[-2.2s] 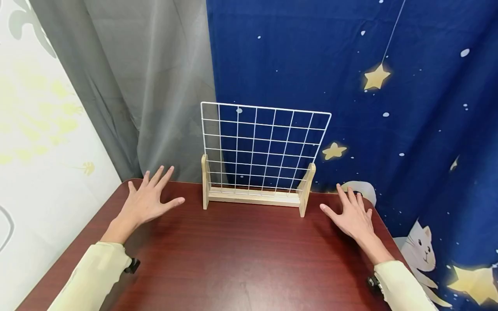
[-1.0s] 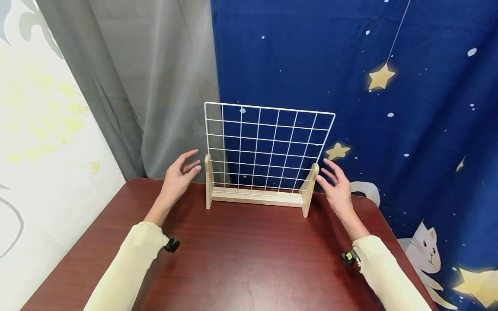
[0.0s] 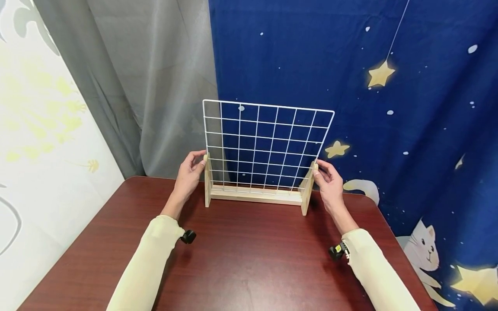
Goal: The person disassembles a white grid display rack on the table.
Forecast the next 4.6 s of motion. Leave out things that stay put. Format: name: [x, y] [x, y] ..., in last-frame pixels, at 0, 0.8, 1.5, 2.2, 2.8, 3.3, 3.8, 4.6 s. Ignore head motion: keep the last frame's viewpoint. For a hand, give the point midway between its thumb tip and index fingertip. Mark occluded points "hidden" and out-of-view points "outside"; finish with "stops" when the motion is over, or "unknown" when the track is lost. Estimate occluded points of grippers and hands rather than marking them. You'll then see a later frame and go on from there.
white wire grid panel: [263, 150] [261, 152] [259, 159] [257, 164] stops
wooden rack stand: [257, 195] [255, 198] [252, 205] [250, 210] stops
left hand: [200, 156] [198, 162] [191, 174] [187, 180] stops
right hand: [311, 166] [311, 166] [310, 171] [309, 175] [304, 172] [264, 172] [243, 165] [240, 156]

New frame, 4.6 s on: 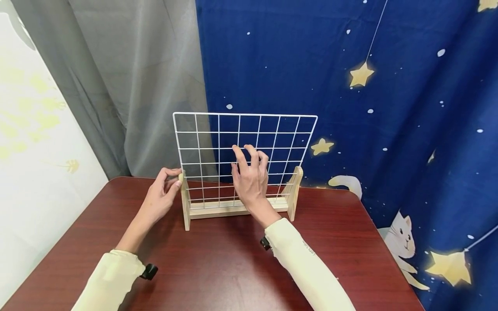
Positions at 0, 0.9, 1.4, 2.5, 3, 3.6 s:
white wire grid panel: [245, 162] [245, 163] [245, 163] [248, 134] [248, 127] [250, 114]
right hand: [229, 154] [229, 155] [230, 153] [234, 123] [234, 115] [239, 100]

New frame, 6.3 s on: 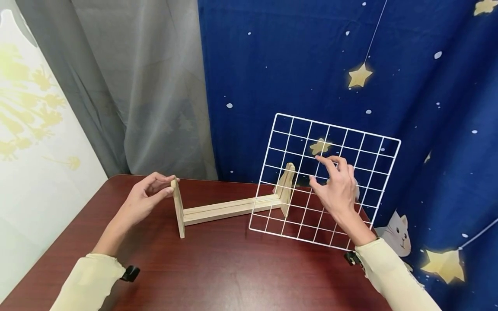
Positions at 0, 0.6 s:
left hand: [166, 188] [157, 196]

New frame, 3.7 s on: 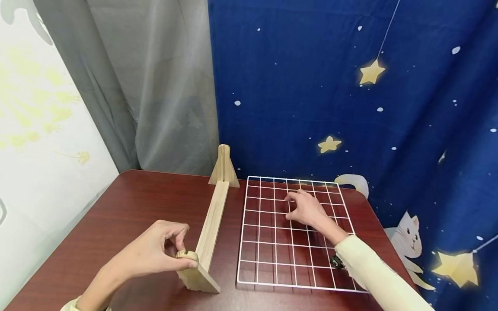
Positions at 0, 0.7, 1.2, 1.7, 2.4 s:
left hand: [178, 259] [185, 251] [187, 244] [182, 245] [181, 244]

